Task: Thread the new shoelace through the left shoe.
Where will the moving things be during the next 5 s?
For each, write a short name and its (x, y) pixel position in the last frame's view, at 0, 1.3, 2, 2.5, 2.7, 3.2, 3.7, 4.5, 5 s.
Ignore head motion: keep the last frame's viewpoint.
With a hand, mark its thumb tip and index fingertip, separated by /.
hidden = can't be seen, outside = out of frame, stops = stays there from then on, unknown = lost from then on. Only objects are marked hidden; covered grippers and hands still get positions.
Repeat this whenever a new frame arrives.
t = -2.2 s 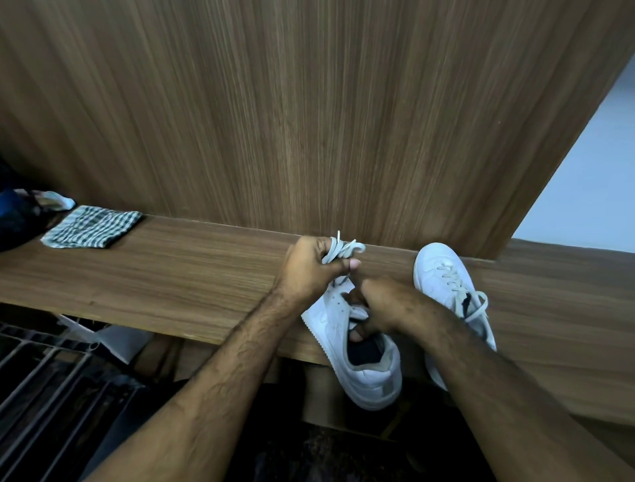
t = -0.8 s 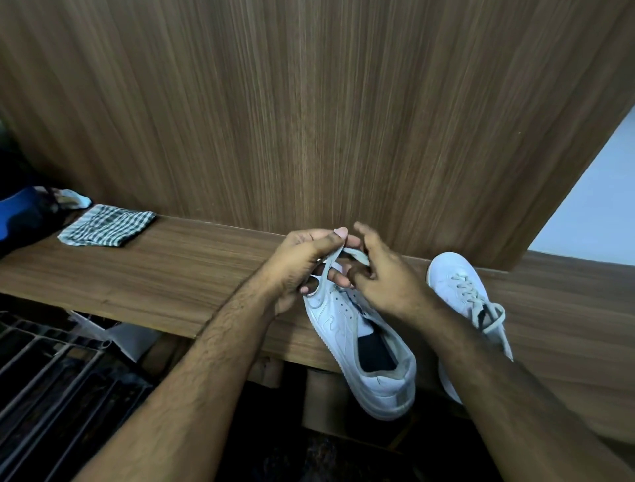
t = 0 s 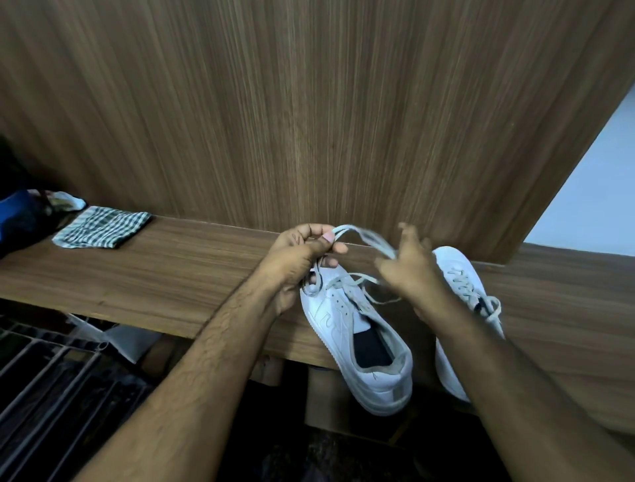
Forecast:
white shoelace: (347, 248) (365, 273) (351, 267) (353, 270) (353, 270) (346, 275) (332, 273) (291, 269) (293, 268)
left hand: (333, 237)/(336, 235) (292, 235)/(255, 221) (310, 205)/(317, 221) (313, 241)/(306, 242) (303, 244)/(303, 249) (353, 245)/(356, 262) (339, 243)/(340, 251) (342, 278)/(338, 285) (346, 278)/(338, 289)
right hand: (377, 262)/(391, 235) (397, 244)/(399, 202) (378, 229)/(378, 236) (372, 228)/(369, 234) (372, 232)/(367, 231) (348, 253)/(350, 267) (350, 276)/(356, 280) (366, 281)/(366, 295) (365, 281)/(366, 299)

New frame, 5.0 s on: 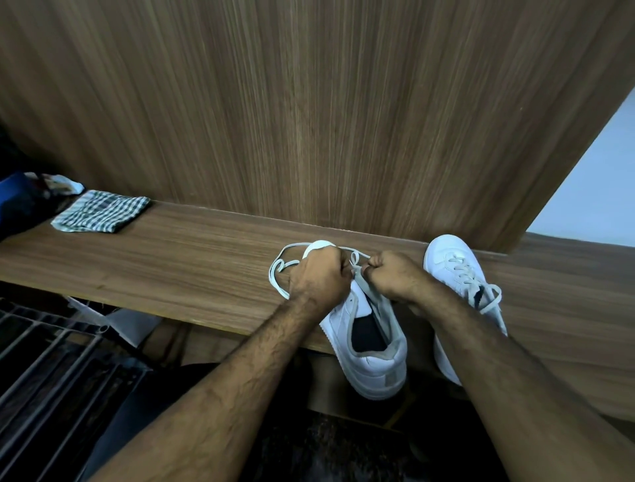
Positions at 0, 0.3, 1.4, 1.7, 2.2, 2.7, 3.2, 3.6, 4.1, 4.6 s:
white shoelace: (293, 253) (299, 252) (343, 260) (361, 258) (354, 266) (344, 251) (334, 231) (364, 259) (324, 220) (349, 258)
left hand: (346, 264)/(339, 275) (345, 281)/(353, 282) (357, 297)/(353, 272) (355, 296)/(351, 271) (356, 297)/(349, 270) (359, 243)/(354, 273) (268, 179)/(317, 178) (370, 270)/(367, 301) (266, 159)/(328, 181) (335, 280)/(309, 284)
right hand: (365, 267)/(366, 285) (360, 267)/(360, 274) (363, 276)/(374, 285) (387, 204)/(382, 208) (369, 272)/(373, 288) (370, 262)/(366, 249) (347, 244)/(348, 237) (358, 209)/(334, 236) (390, 227)/(384, 220) (413, 221)/(414, 208)

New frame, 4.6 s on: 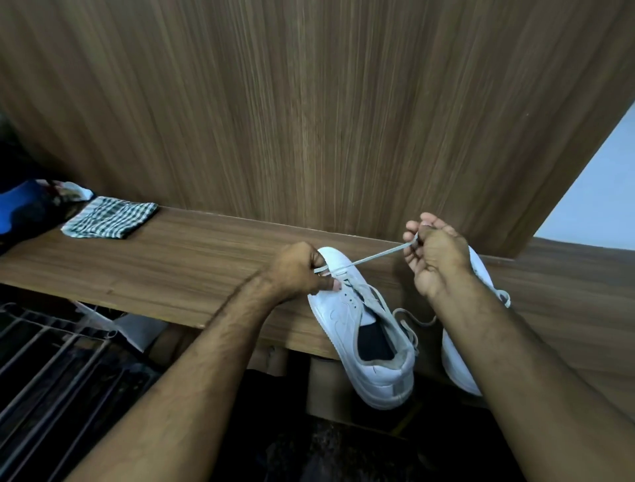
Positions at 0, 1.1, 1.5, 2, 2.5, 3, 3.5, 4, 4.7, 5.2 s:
white shoelace: (356, 263) (355, 286) (361, 293) (356, 289) (344, 282) (345, 279) (345, 280) (344, 279) (351, 272) (343, 275)
left hand: (342, 286)/(316, 290) (343, 260)/(326, 268) (351, 309)/(344, 281) (335, 294)/(343, 279) (320, 281)/(333, 278) (330, 300)/(330, 277) (328, 313)/(328, 279) (327, 310)/(328, 280) (315, 266)/(320, 268) (292, 231)/(296, 229)
right hand: (420, 227)/(421, 214) (385, 229)/(374, 220) (347, 278)/(347, 280) (365, 280)/(356, 288) (346, 286)/(344, 294) (340, 292)/(340, 294) (343, 297)/(343, 296) (340, 294)/(339, 294) (361, 216)/(362, 240) (369, 295)/(362, 273)

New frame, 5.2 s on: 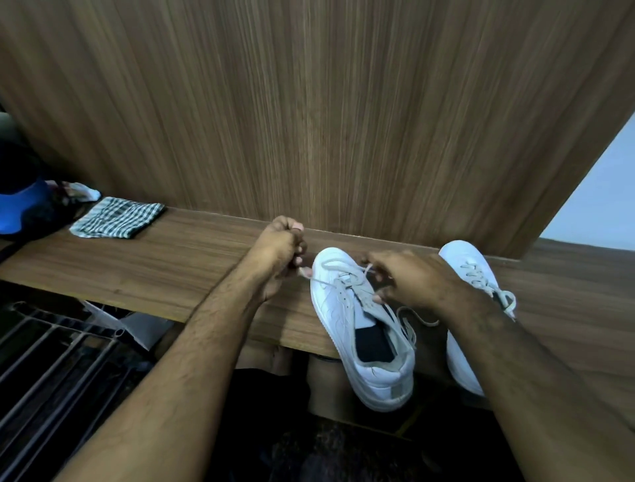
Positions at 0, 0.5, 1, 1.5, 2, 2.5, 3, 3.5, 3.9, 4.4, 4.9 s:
white shoelace: (347, 275) (359, 278) (360, 278) (353, 277) (354, 280) (350, 287) (347, 288) (345, 289) (360, 256) (342, 260) (329, 286)
left hand: (297, 232)/(301, 230) (328, 250)/(324, 268) (338, 280)/(320, 294) (328, 261)/(317, 264) (325, 295)/(326, 305) (341, 293)/(323, 295) unknown
right hand: (373, 296)/(367, 273) (363, 261)/(378, 280) (388, 274)/(385, 271) (390, 253)/(391, 255) (374, 258)/(367, 266) (359, 285)/(363, 282) unknown

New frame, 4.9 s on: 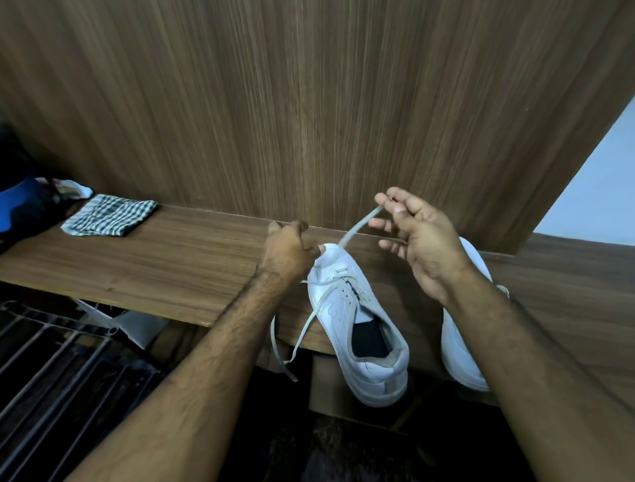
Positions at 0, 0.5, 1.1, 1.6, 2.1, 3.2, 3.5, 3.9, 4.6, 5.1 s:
white shoelace: (323, 282) (304, 265) (297, 343) (297, 341) (304, 330) (346, 279) (342, 278) (327, 287) (330, 291) (318, 323)
left hand: (323, 245)/(308, 234) (351, 310)/(336, 304) (322, 301)/(334, 299) (330, 285)/(334, 294) (332, 289)/(337, 290) (333, 255)/(338, 269) (323, 249)/(326, 251) (307, 236)/(307, 239) (312, 241)/(315, 248) (339, 292)/(327, 297)
right hand: (391, 209)/(384, 194) (358, 263)/(346, 273) (345, 279)/(345, 283) (335, 282)/(345, 285) (353, 296)/(349, 301) (377, 210)/(397, 251) (400, 192)/(395, 233) (358, 258)/(379, 277) (352, 296)/(347, 275) (358, 283)/(357, 271)

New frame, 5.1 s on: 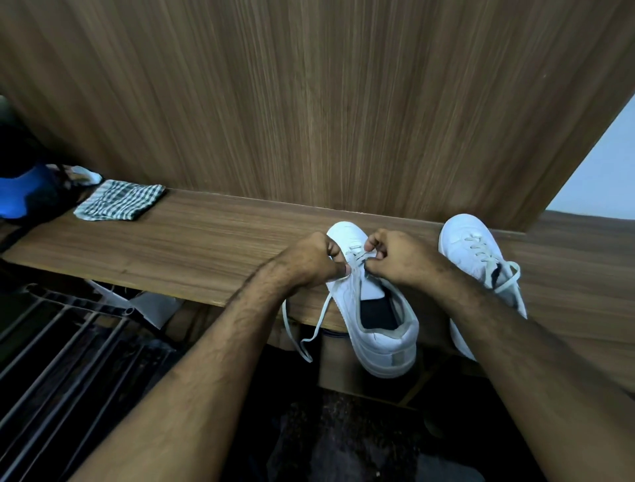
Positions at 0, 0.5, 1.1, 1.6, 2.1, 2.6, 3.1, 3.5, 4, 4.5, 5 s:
white shoelace: (326, 301) (319, 321) (333, 300) (347, 262) (330, 238) (336, 263) (332, 264) (337, 270) (325, 263) (334, 263) (342, 283)
left hand: (347, 270)/(335, 275) (333, 304)/(340, 310) (343, 279)/(341, 276) (329, 176)/(375, 196) (277, 175)/(304, 194) (353, 206)/(350, 223) (362, 234)/(345, 228) (356, 252)/(347, 257) (346, 234)/(344, 235) (356, 234)/(352, 242) (358, 254)/(349, 257)
right hand: (367, 262)/(366, 250) (366, 263)/(360, 254) (366, 252)/(358, 249) (373, 202)/(359, 233) (402, 170)/(403, 209) (373, 207)/(366, 227) (363, 230)/(363, 232) (366, 248)/(362, 248) (358, 243)/(358, 247) (370, 239)/(367, 241) (368, 261)/(376, 266)

